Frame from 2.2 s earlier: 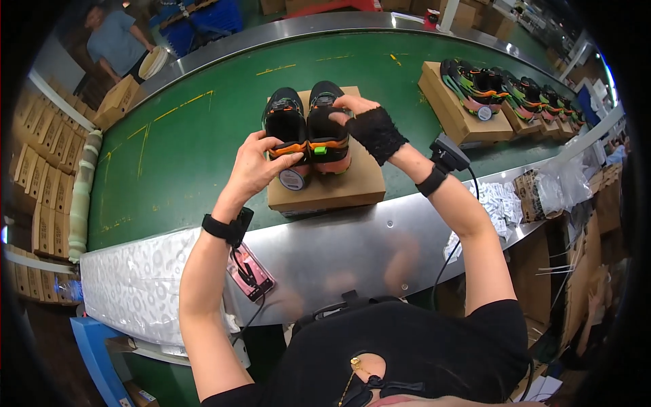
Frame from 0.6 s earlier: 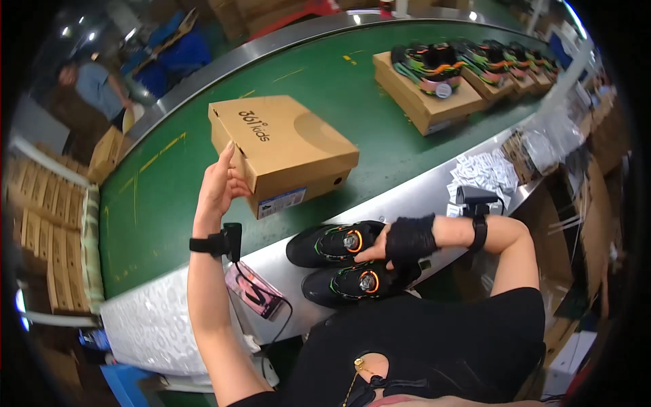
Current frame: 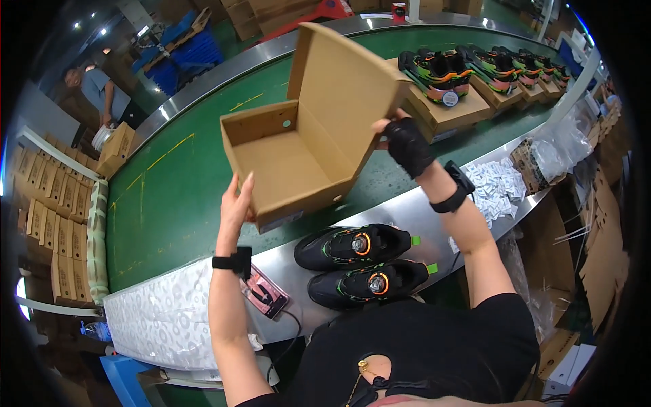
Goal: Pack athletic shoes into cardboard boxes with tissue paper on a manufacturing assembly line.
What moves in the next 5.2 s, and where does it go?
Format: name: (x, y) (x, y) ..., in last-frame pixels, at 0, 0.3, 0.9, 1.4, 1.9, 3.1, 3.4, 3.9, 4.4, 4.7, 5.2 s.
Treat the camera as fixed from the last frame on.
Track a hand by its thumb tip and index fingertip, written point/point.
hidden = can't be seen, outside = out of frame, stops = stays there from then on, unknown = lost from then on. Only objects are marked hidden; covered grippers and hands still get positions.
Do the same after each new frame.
brown cardboard shoe box: (295, 158) (300, 181) (300, 176) (291, 178) (308, 171) (260, 192) stops
black and green athletic shoe: (368, 284) (368, 284) (368, 284) (368, 284) (368, 284) (368, 284) (368, 284) (344, 284) (293, 110) (297, 138) (254, 231)
small white desiccant packet: hidden hidden (412, 229) (240, 220) (240, 220) hidden hidden hidden hidden hidden hidden
patterned white tissue sheet: (168, 317) (168, 317) (168, 317) (176, 325) (152, 337) (309, 142) (313, 145) (276, 151) (248, 162) (249, 180) (249, 159)
left hand: (254, 178)/(246, 177) (257, 226)/(257, 217) (182, 279)/(188, 280) (194, 326)/(169, 324) (110, 328)/(119, 324) (246, 211)/(220, 204) (236, 213)/(245, 220) (234, 218)/(236, 216) (204, 238)/(203, 237) (192, 238)/(193, 237) (216, 183)/(225, 176)
right hand: (376, 131)/(372, 118) (426, 183)/(425, 182) (434, 219)/(434, 216) (317, 224)/(295, 215) (338, 216)/(316, 212) (461, 62)/(464, 71) (465, 121)/(462, 116) (388, 296)/(393, 286) (278, 106)/(275, 113) (273, 144)/(275, 146) (247, 228)/(246, 220)

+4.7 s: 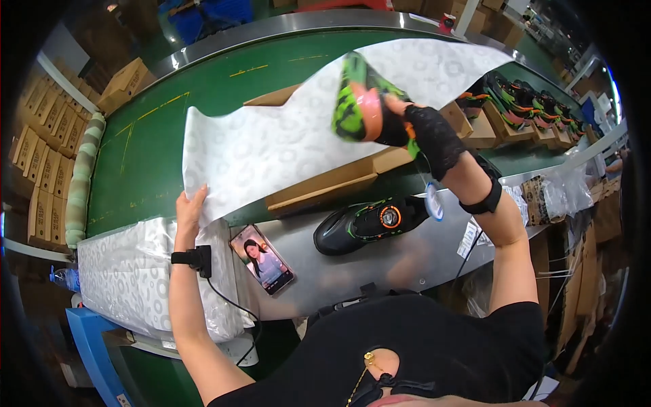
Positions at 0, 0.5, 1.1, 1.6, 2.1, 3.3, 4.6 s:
brown cardboard shoe box: (325, 183) (325, 183) (325, 183) (325, 183) (325, 183) (317, 130) (155, 392)
black and green athletic shoe: (366, 105) (277, 193) hidden hidden hidden hidden hidden
black and green athletic shoe: (370, 223) (370, 223) (370, 223) (357, 197) (264, 131) hidden hidden
patterned white tissue sheet: (305, 132) (343, 105) (339, 110) (362, 104) (362, 104) hidden hidden
brown cardboard shoe box: (478, 132) (478, 132) (478, 132) (478, 132) (478, 132) (478, 132) (422, 128)
patterned white tissue sheet: hidden hidden hidden hidden hidden (164, 279) (182, 282)
left hand: (205, 187)/(203, 185) (267, 125)/(271, 123) (306, 192)/(288, 158) (349, 234)/(327, 200) (256, 124)/(270, 126) (269, 154)/(287, 157) (196, 290)/(178, 283)
right hand: (358, 100)/(350, 105) (279, 186)/(278, 177) (430, 175)/(432, 163) (400, 199)/(393, 204) (373, 189)/(366, 179) (380, 159)/(360, 144) (441, 143)/(436, 147)

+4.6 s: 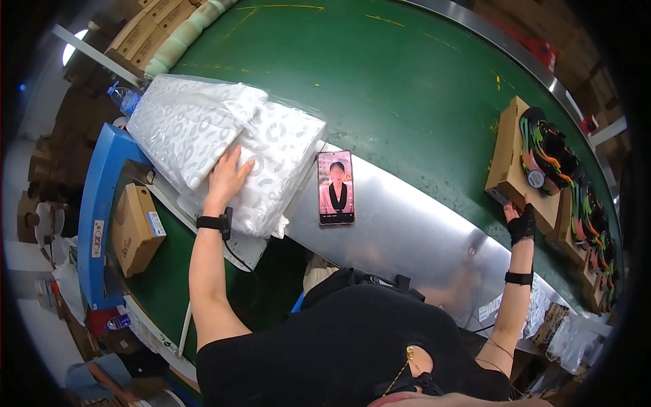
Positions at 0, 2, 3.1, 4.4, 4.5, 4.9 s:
brown cardboard shoe box: (519, 173) (524, 174) (510, 144) (478, 119) stops
black and green athletic shoe: (537, 155) (429, 253) (420, 259) stops
black and green athletic shoe: (555, 153) (459, 218) (443, 216) stops
patterned white tissue sheet: (239, 153) (378, 77) (364, 112) (477, 88) (477, 95) (444, 133)
left hand: (251, 164)/(237, 149) (352, 26)/(373, 23) (434, 106)/(428, 104) (509, 114)/(497, 97) (494, 144)/(495, 96) (399, 145)/(396, 89)
right hand: (527, 194)/(520, 196) (475, 269)/(481, 261) (519, 177)/(544, 169) (483, 138)/(493, 116) (500, 133)/(510, 118) (565, 135)/(573, 136)

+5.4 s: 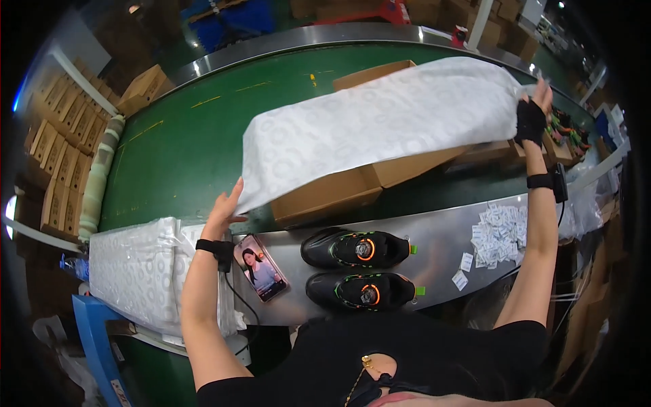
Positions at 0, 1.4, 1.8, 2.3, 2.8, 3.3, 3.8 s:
brown cardboard shoe box: (341, 188) (341, 188) (341, 188) (341, 188) (341, 188) (341, 188) (317, 160)
black and green athletic shoe: (360, 291) (289, 167) (295, 187) hidden hidden hidden hidden
black and green athletic shoe: (355, 249) (355, 249) (355, 249) (355, 249) (327, 242) (250, 165) (303, 149)
patterned white tissue sheet: (381, 122) (314, 138) (299, 122) (343, 131) (314, 135) stops
left hand: (244, 182)/(231, 191) (198, 173)/(201, 168) (272, 133)/(272, 131) (319, 190)/(302, 167) (293, 227)/(285, 183) (247, 172)/(251, 168) (301, 157)/(306, 165)
right hand: (521, 90)/(533, 78) (292, 180)/(301, 176) (336, 152)/(336, 141) (394, 211)/(397, 197) (371, 255)/(373, 248) (340, 251)/(329, 236) (362, 178)/(365, 162)

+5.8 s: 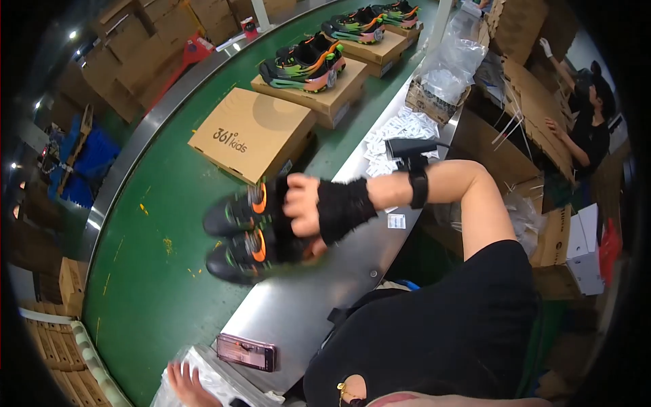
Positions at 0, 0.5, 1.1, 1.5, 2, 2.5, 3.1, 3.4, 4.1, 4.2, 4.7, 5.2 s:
brown cardboard shoe box: (254, 134) (254, 134) (305, 82) (280, 110) (242, 174) (214, 250) (211, 275) (211, 275) (209, 281) (213, 283) (206, 317) (206, 317)
black and green athletic shoe: (259, 254) (323, 317) stops
black and green athletic shoe: (252, 211) (308, 264) (308, 269) (307, 278) stops
small white desiccant packet: hidden hidden hidden hidden hidden hidden (376, 235) (328, 258) (206, 305) stops
left hand: (182, 370)/(172, 357) (307, 268)/(295, 257) (310, 276)/(293, 255) (305, 206)/(273, 175) (245, 270)/(216, 254) (258, 300)/(241, 291) outside outside outside outside outside outside
right hand: (315, 243)/(306, 223) (226, 211)/(221, 201) (306, 116)/(299, 110) (291, 144)/(269, 129) (312, 63)/(302, 51) (388, 227)/(386, 217) (376, 220)/(374, 217) (276, 237)/(263, 232) (270, 298)/(243, 297) (272, 300)/(243, 298) outside/(244, 397) (239, 406)/(245, 397)

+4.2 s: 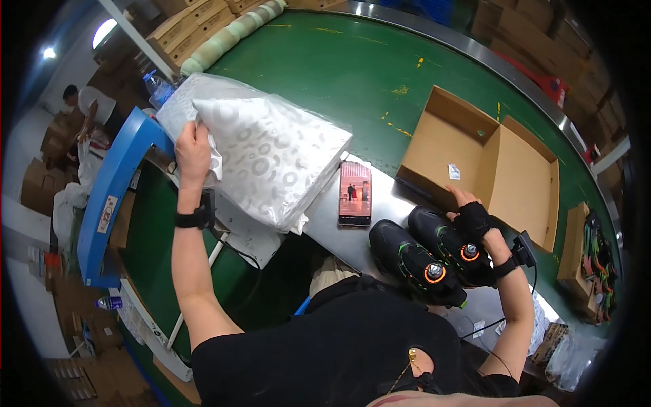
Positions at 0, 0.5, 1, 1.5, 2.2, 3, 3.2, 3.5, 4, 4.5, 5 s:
brown cardboard shoe box: (463, 158) (449, 152) stops
patterned white tissue sheet: (254, 142) (280, 145) (308, 141) (342, 115) (379, 96) (463, 147) (476, 147) (485, 150) (490, 149) (488, 145) (479, 120)
left hand: (209, 127)/(208, 135) (336, 181)/(330, 187) (318, 170)/(322, 172) (322, 142)/(321, 118) (321, 136)/(310, 126) (273, 119)/(258, 105) (340, 94)/(329, 93) (388, 99)/(377, 112) (412, 98)/(394, 116) (396, 103)/(393, 108) (393, 127)/(396, 128)
right hand: (449, 213)/(448, 186) (356, 197)/(358, 183) (337, 175)/(343, 183) (316, 122)/(336, 137) (421, 103)/(420, 103) (576, 245)/(573, 240) (593, 232)/(590, 229) (588, 246)/(598, 255) (585, 241)/(591, 233) (599, 228)/(606, 225) (461, 292)/(465, 280)

